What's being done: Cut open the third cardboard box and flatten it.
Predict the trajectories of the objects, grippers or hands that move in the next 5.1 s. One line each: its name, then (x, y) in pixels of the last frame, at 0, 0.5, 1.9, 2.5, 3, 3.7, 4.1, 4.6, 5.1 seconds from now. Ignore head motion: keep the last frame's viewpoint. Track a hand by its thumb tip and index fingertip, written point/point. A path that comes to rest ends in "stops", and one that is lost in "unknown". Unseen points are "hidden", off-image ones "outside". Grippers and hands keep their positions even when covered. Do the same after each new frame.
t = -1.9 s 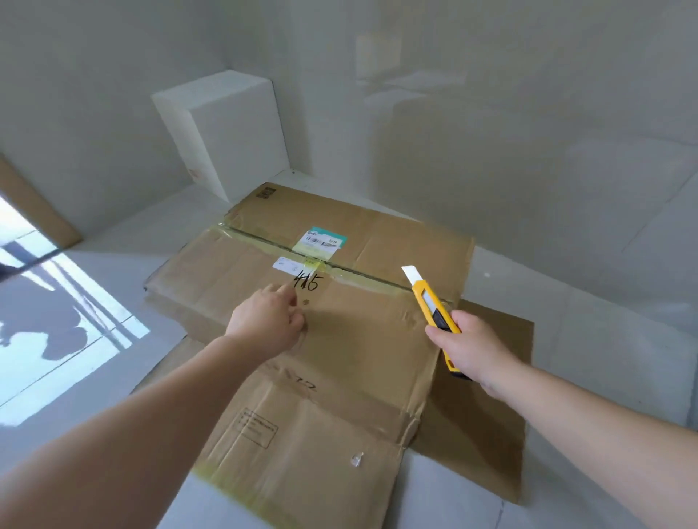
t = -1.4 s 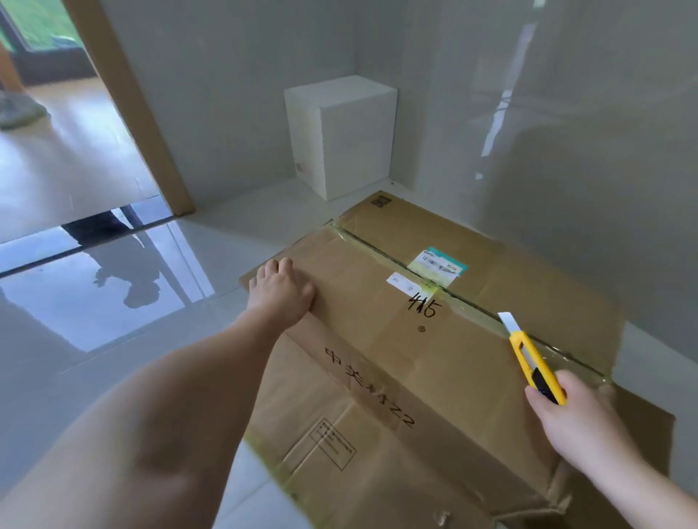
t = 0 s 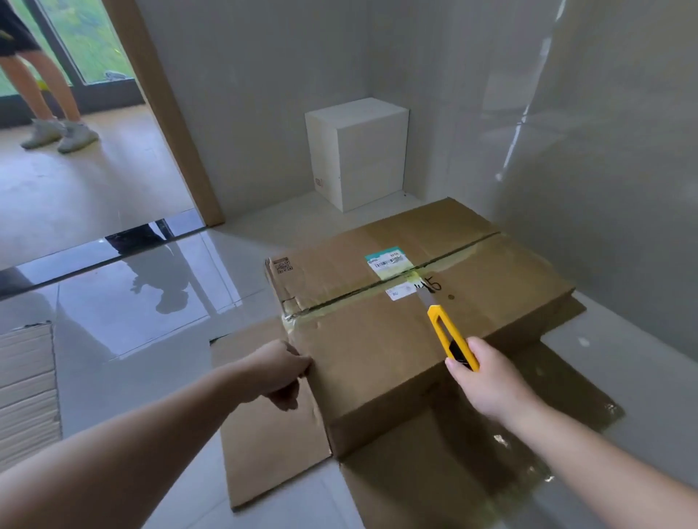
brown cardboard box: (414, 316) (421, 334) (327, 294) (360, 316) (359, 315) (364, 316) stops
yellow utility knife: (449, 333) (469, 370) (522, 351) (522, 375) (504, 376) (518, 385) (509, 399) (503, 404) (504, 412)
left hand: (308, 359)/(300, 382) (299, 278)/(278, 271) (385, 323)/(379, 334) (450, 362)/(436, 374) (452, 362)/(438, 373) (454, 359)/(441, 373) (459, 359)/(448, 373) (462, 358)/(448, 369) (468, 357)/(454, 369)
right hand: (446, 359)/(459, 371) (458, 373)/(462, 385) (518, 358)/(519, 369) (525, 357)/(508, 370) (505, 358)/(489, 375) (516, 372)/(511, 392) (505, 384)/(499, 405) (501, 387)/(493, 404) (501, 394)/(495, 412)

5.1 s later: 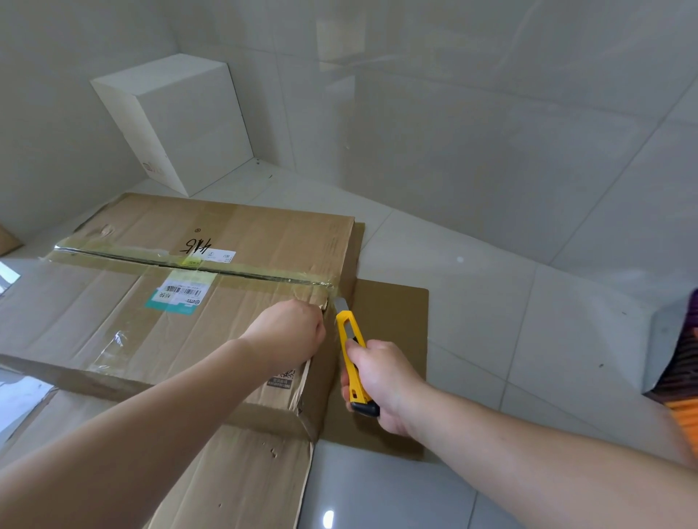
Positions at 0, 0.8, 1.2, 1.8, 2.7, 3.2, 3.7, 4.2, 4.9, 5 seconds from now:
brown cardboard box: (194, 309) (190, 307) (188, 319) (241, 339) (205, 335) (205, 333) (208, 334) (211, 333) (224, 332) (228, 334)
yellow utility knife: (353, 357) (360, 366) (389, 332) (405, 289) (120, 260) (113, 258) (100, 260) (114, 263) (154, 267) (159, 267)
left hand: (318, 315)/(307, 332) (319, 303)/(305, 323) (326, 331)/(312, 351) (373, 329)/(349, 352) (48, 315)/(57, 327) (46, 308)/(51, 320) stops
right hand: (348, 340)/(345, 360) (355, 353)/(353, 372) (383, 321)/(381, 342) (400, 281)/(400, 305) (125, 266)/(139, 271) (114, 264)/(136, 265) (103, 262)/(121, 259) (118, 265)/(134, 263) (155, 269)/(174, 267) (161, 270)/(181, 268)

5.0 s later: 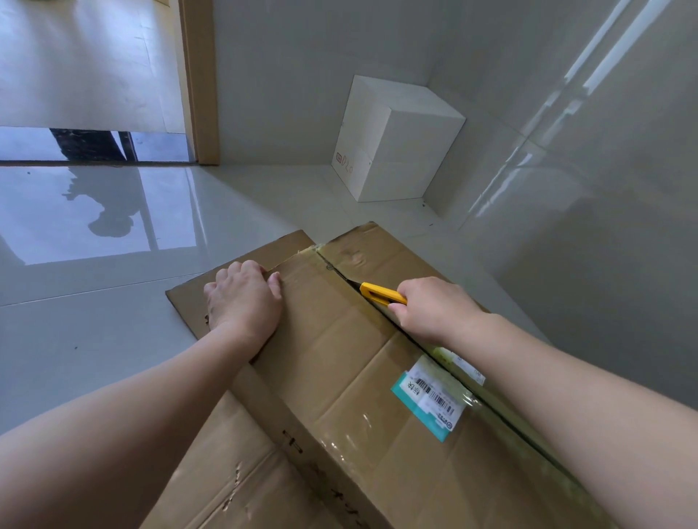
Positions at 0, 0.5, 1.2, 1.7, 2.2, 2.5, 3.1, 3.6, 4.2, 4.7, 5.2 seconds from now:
brown cardboard box: (398, 393) (396, 394) (394, 403) (403, 419) (411, 433) (410, 432) (405, 429) (404, 415) (412, 412) (421, 416) (412, 416)
yellow utility knife: (385, 294) (419, 323) (490, 386) (549, 434) (617, 495) outside outside outside outside outside outside
left hand: (271, 269)/(259, 273) (271, 270)/(258, 273) (311, 285)/(297, 272) (438, 381)/(442, 358) (478, 417)/(461, 400) (503, 440)/(483, 411) (487, 428)/(492, 419) (482, 419)/(489, 412) (489, 415)/(493, 411) (496, 422)/(497, 411) (490, 423)/(493, 411)
right hand: (387, 299)/(402, 307) (414, 323)/(430, 330) (470, 374)/(490, 386) (519, 416)/(540, 430) (581, 474)/(605, 491) (619, 506)/(645, 525) (615, 495)/(629, 501) outside outside outside outside

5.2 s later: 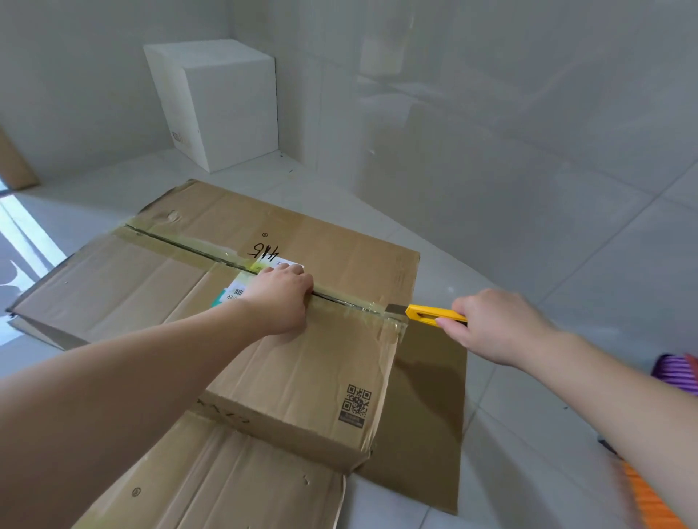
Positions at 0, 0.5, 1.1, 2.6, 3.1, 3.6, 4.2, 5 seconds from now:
brown cardboard box: (234, 316) (236, 312) (247, 311) (292, 314) (296, 313) (275, 334) (276, 339) (272, 340)
yellow utility knife: (437, 316) (436, 308) (442, 290) (514, 382) (505, 398) stops
left hand: (300, 296)/(310, 288) (304, 294)/(311, 287) (347, 288)/(345, 297) (408, 312)/(381, 330) (424, 297)/(399, 321) (349, 325)/(316, 340) (212, 460)/(194, 392) (206, 432)/(202, 399)
right hand: (436, 312)/(464, 324) (435, 305)/(460, 320) (436, 293)/(458, 311) (504, 379)/(512, 393) (405, 280)/(414, 286) (360, 312)/(342, 278) (398, 205)/(390, 213) (345, 248)/(365, 237)

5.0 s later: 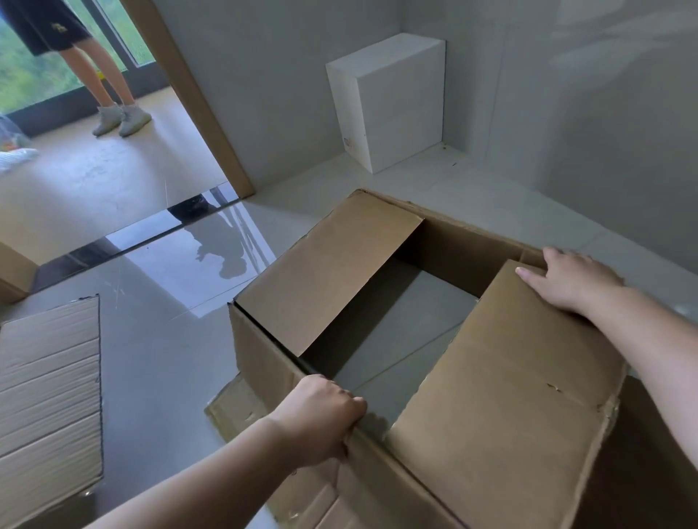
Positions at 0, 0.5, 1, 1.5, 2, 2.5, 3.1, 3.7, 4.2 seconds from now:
brown cardboard box: (420, 365) (412, 380) (415, 381) (432, 377) (407, 363) (392, 345) (414, 324) (411, 353) (405, 339)
left hand: (350, 447)/(349, 412) (368, 476)/(362, 420) (370, 372)/(362, 360) (315, 292)/(328, 259) (212, 267)/(183, 261) (230, 272)/(238, 304) (302, 256)/(307, 276) (343, 244)/(357, 245) (346, 236)/(363, 233)
right hand: (519, 267)/(550, 251) (419, 325)/(440, 335) (518, 300)/(554, 312) (672, 327)/(667, 305) outside outside (593, 220)/(576, 200) (472, 286)/(478, 280) (523, 326)/(510, 318)

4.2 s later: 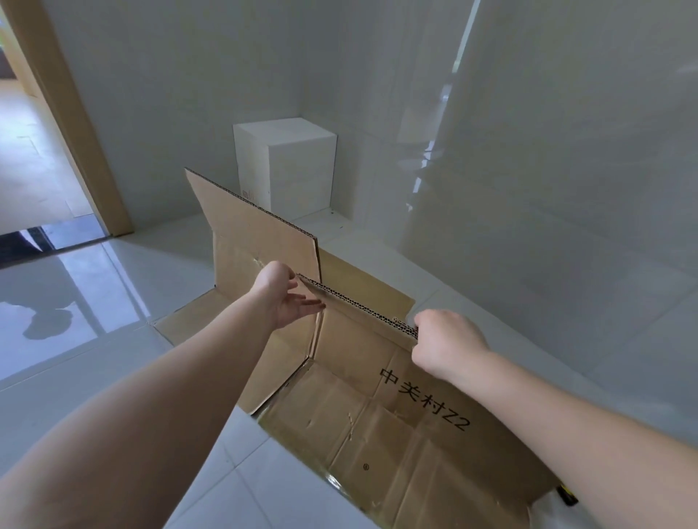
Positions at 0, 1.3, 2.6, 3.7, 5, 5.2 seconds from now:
brown cardboard box: (349, 365) (368, 329) (362, 353) (355, 348) (338, 372) (332, 379)
left hand: (293, 283)/(305, 281) (292, 282)/(263, 280) (392, 286)/(391, 291) (323, 262)/(305, 251) (202, 368)/(209, 355) (155, 401)/(201, 390)
right hand: (431, 343)/(422, 340) (436, 297)/(441, 303) (443, 353)/(419, 338) (431, 294)/(456, 298) (273, 448)/(276, 436) (261, 448)/(279, 445)

